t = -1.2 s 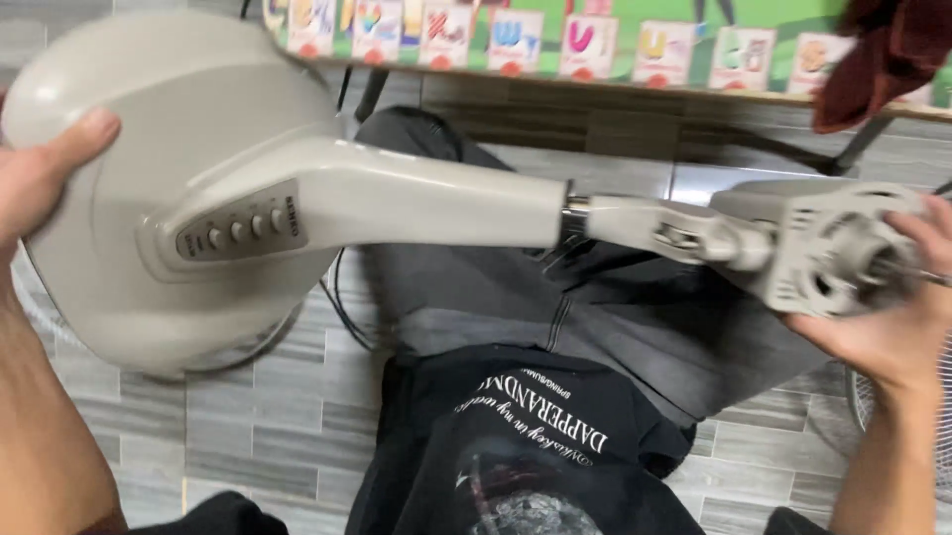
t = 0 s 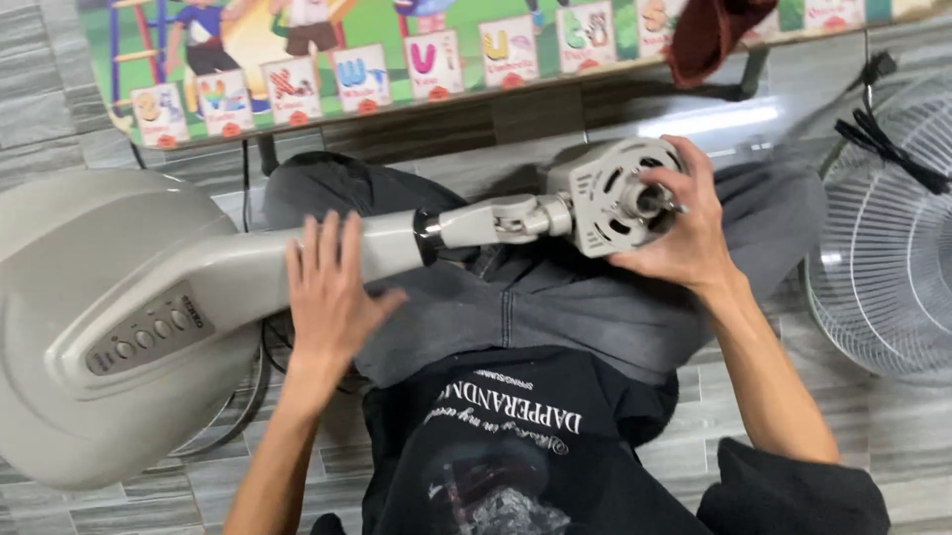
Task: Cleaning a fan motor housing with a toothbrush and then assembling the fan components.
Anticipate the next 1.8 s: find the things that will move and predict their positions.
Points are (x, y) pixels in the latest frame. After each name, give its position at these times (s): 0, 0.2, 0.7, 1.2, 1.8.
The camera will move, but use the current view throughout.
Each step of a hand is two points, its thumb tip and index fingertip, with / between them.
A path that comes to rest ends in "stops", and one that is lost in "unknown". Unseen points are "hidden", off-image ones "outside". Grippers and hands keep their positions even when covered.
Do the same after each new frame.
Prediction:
grey pedestal fan body: (335, 253) (337, 255) (345, 263) (349, 282) (345, 279)
left hand: (398, 298)/(356, 220) (382, 275)/(360, 220) (385, 283)/(361, 231) (391, 304)/(379, 252) (388, 297)/(378, 252)
right hand: (601, 244)/(640, 175) (599, 242)/(639, 178) (606, 260)/(643, 202) (641, 327)/(692, 239) (630, 329)/(671, 231)

